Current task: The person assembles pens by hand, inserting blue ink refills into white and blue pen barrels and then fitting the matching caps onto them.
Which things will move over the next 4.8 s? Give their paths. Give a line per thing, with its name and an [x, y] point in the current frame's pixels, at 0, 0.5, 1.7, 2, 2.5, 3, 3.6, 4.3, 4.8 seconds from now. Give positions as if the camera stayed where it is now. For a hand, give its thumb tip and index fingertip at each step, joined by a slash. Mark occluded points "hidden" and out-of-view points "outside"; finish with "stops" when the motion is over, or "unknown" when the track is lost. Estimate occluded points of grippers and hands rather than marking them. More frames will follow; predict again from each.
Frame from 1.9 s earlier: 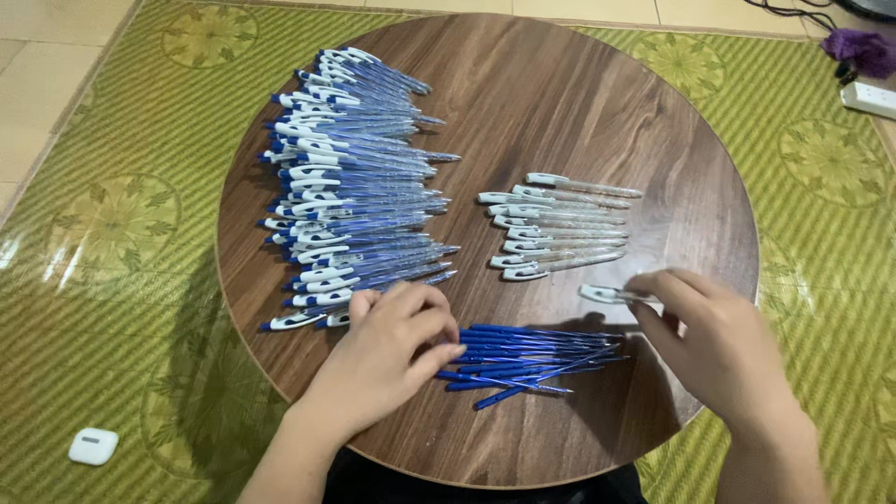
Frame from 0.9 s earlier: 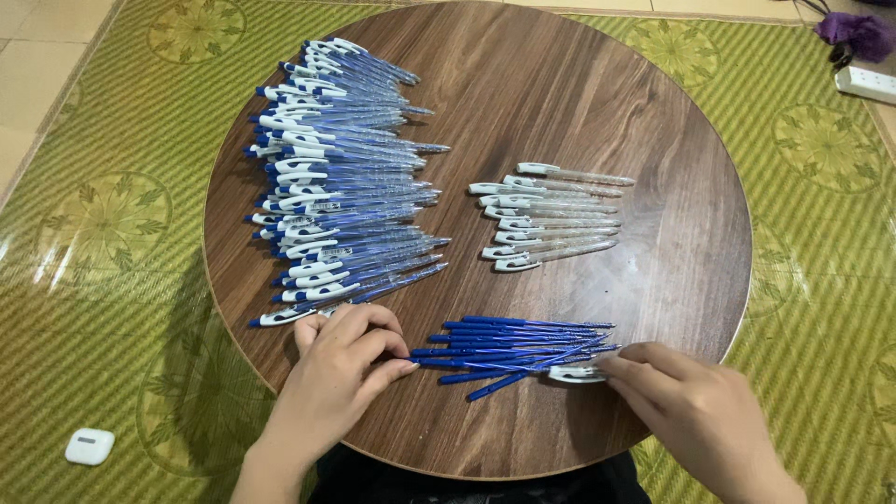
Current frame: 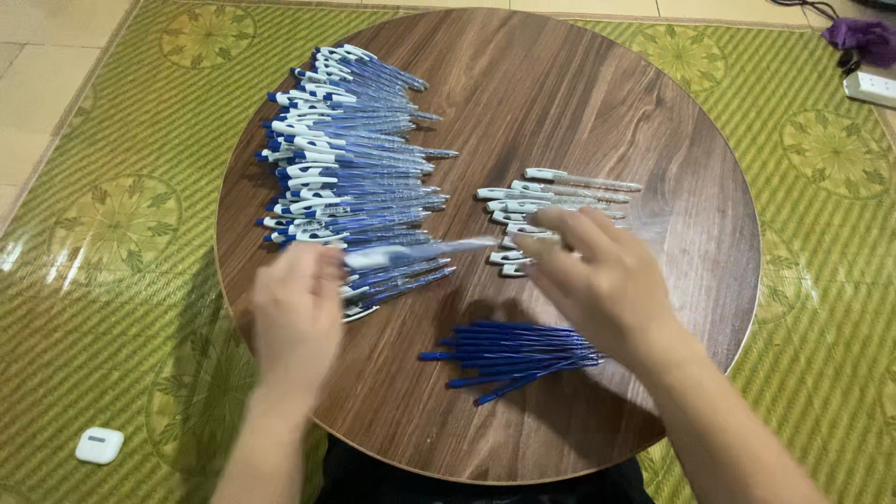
clear pen barrel with white clip: [515, 270] [543, 266] [659, 318] [568, 334] [502, 299] [379, 266] [351, 229] [339, 212] [332, 207]
blue ink refill: hidden hidden [539, 315] [546, 329] [502, 299] [379, 266] [351, 229] [339, 212] [332, 207]
left hand: [335, 259]/[339, 269] [290, 246]/[279, 260] [484, 320]/[468, 319] [534, 329]/[520, 325] [448, 297]/[453, 314] [322, 256]/[331, 293] [281, 219]/[301, 285] [266, 206]/[273, 229] [273, 208]/[288, 260]
right hand: [526, 258]/[521, 240] [574, 264]/[575, 262] [688, 331]/[686, 314] [598, 343]/[593, 318] [536, 289]/[540, 300] [416, 257]/[422, 246] [379, 211]/[402, 228] [368, 211]/[359, 210] [360, 218]/[369, 215]

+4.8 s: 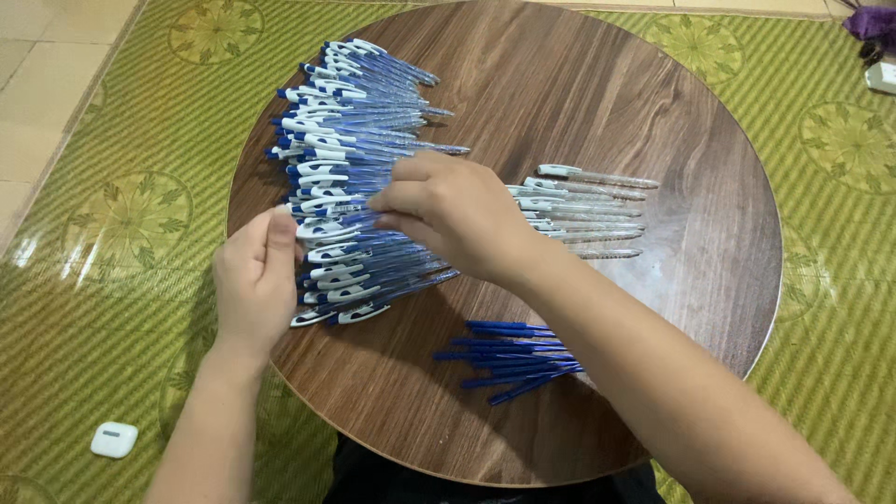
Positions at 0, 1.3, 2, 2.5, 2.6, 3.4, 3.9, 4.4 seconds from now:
clear pen barrel with white clip: [602, 253] [658, 311] [594, 328] [555, 318] [545, 301] hidden hidden hidden
clear pen barrel with white clip: hidden [583, 228] [583, 228] [583, 228] [583, 228] [583, 228] [621, 265] [691, 352]
blue ink refill: hidden [540, 327] [535, 323] [547, 315] [536, 299] hidden hidden hidden
blue ink refill: hidden hidden hidden hidden hidden [562, 379] [552, 375] [545, 362]
left hand: [284, 207]/[299, 259] [486, 335]/[472, 320] [504, 329]/[490, 313] [503, 306]/[508, 302] [459, 282]/[465, 276] [431, 338]/[426, 329] [473, 363]/[476, 374] [470, 366]/[465, 370]
right hand: [373, 217]/[382, 214] [669, 330]/[667, 318] [621, 332]/[617, 321] [571, 322]/[570, 308] [559, 330]/[570, 284] [605, 277]/[589, 251] [648, 275]/[640, 260] [719, 352]/[717, 335]

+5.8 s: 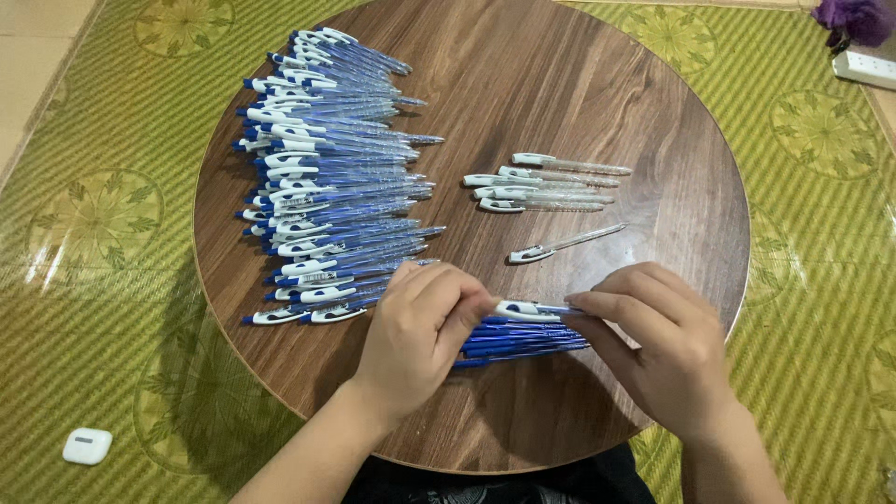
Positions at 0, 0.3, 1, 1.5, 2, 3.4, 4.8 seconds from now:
clear pen barrel with white clip: [546, 311] [502, 284] hidden hidden hidden hidden hidden
clear pen barrel with white clip: [567, 244] [567, 244] [600, 274] [661, 314] [665, 323] [403, 244] hidden
clear pen barrel with white clip: [542, 206] [542, 206] [542, 206] [542, 206] [542, 206] [542, 206] [628, 290]
blue ink refill: [543, 311] [502, 283] hidden hidden hidden hidden hidden
blue ink refill: hidden hidden [517, 319] [517, 319] [524, 314] [403, 244] hidden
left hand: [492, 300]/[481, 311] [431, 264]/[437, 273] [296, 284]/[285, 273] [424, 322]/[419, 322] [468, 326]/[449, 321] [327, 251]/[330, 250] [431, 325]/[421, 327]
right hand: [564, 312]/[574, 304] [544, 303]/[552, 269] [620, 284]/[614, 276] [675, 333]/[676, 312] [693, 335]/[686, 324] [527, 225]/[524, 196] [649, 297]/[648, 280]

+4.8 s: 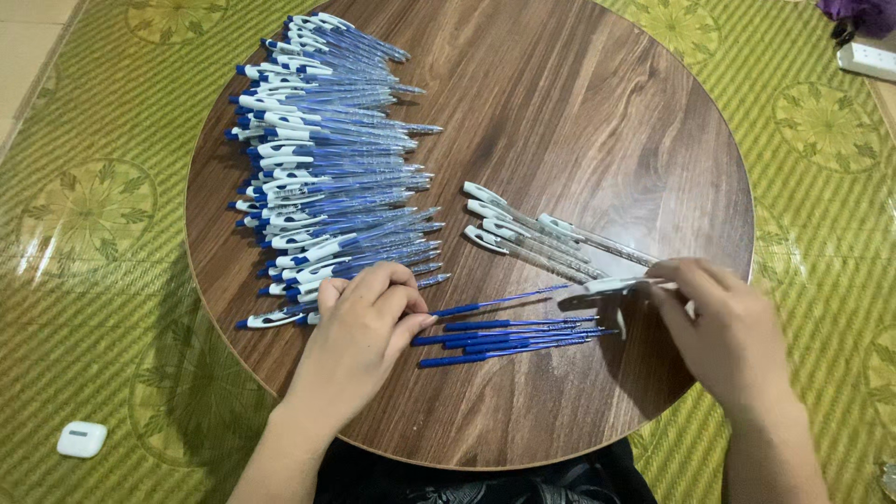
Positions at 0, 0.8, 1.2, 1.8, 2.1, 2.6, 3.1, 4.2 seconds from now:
clear pen barrel with white clip: [630, 284] [618, 284] [588, 292] [554, 289] [570, 283] [546, 303] [504, 253] hidden
clear pen barrel with white clip: [525, 255] [525, 255] [525, 255] [525, 255] [525, 255] [525, 255] [525, 255] [624, 296]
blue ink refill: [501, 301] [502, 304] [500, 306] [470, 300] [474, 287] [492, 311] [505, 255] hidden
left hand: [429, 318]/[419, 320] [427, 313]/[419, 316] [431, 312]/[422, 316] [411, 257]/[421, 246] [408, 289]/[406, 270] [447, 318]/[448, 308] [451, 248]/[452, 258] [438, 344]/[437, 328]
right hand: [651, 291]/[651, 274] [640, 290]/[640, 277] [614, 296]/[611, 287] [582, 292]/[573, 282] [592, 291]/[582, 279] [569, 305]/[567, 294] [519, 263]/[534, 249] [639, 312]/[646, 299]

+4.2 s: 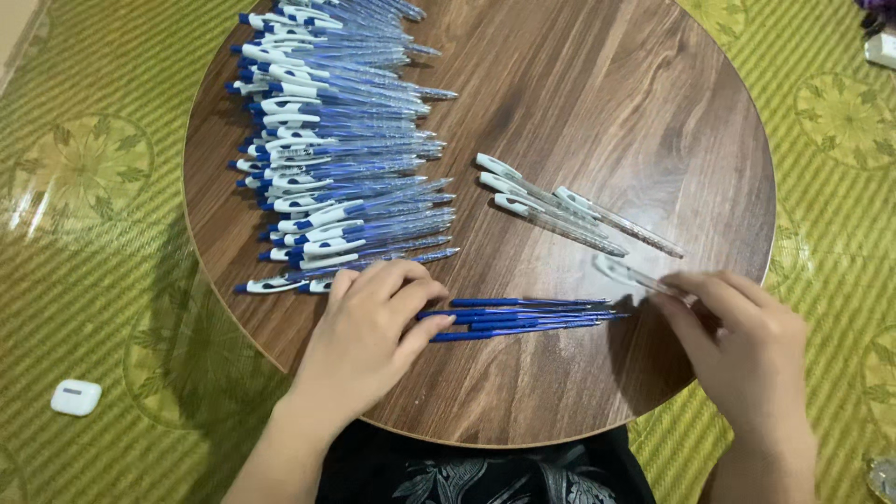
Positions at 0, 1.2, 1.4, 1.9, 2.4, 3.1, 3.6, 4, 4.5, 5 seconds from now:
clear pen barrel with white clip: [641, 279] [631, 295] [646, 290] [647, 289] [538, 297] hidden hidden hidden hidden hidden
clear pen barrel with white clip: [559, 227] [559, 227] [559, 227] [559, 227] [559, 227] [552, 214] [629, 255] [664, 299] [580, 301] [526, 285]
blue ink refill: [501, 312] [503, 310] [503, 306] [502, 304] [535, 298] hidden hidden hidden hidden hidden
blue ink refill: [529, 302] [529, 302] [529, 302] [529, 302] [529, 302] [529, 302] [529, 304] [536, 306] [519, 308] [522, 283]
left hand: [447, 319]/[445, 302] [429, 318]/[420, 318] [423, 316]/[417, 316] [418, 312]/[413, 315] [486, 308]/[472, 296] [295, 177]/[279, 193] [455, 303]/[460, 297] [481, 317]/[479, 303] [485, 318]/[471, 315] [481, 292]/[460, 288]
right hand: [656, 296]/[665, 283] [666, 296]/[672, 286] [686, 291]/[686, 281] [685, 290]/[690, 280] [579, 296]/[574, 273] [574, 235]/[571, 212] [643, 266]/[645, 262] [707, 302]/[703, 294] [619, 299]/[611, 284] [573, 267]/[565, 267]

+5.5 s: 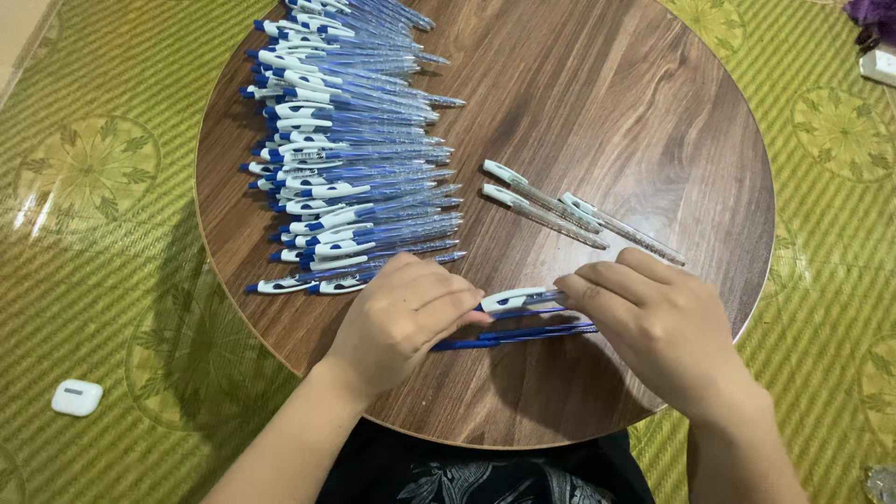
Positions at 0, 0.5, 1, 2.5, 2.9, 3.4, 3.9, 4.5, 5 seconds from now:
clear pen barrel with white clip: [623, 230] [623, 230] [623, 230] [661, 250] [669, 300] [632, 292] [545, 288] [541, 291] [447, 245]
blue ink refill: hidden hidden hidden [533, 311] [531, 297] [527, 298] [542, 288] [538, 292] [446, 245]
left hand: [492, 315]/[479, 303] [474, 302]/[463, 325] [471, 305]/[460, 328] [465, 320]/[463, 318] [460, 298]/[447, 306] [458, 304]/[454, 302] [480, 289]/[478, 289] [474, 272]/[473, 286] [367, 247]/[367, 245]
right hand: [576, 289]/[563, 289] [556, 297]/[557, 296] [566, 289]/[585, 313] [689, 278]/[692, 260] [707, 305]/[708, 294] [668, 294]/[671, 280] [590, 295]/[582, 279] [579, 299]/[588, 284] [584, 262]/[583, 231]

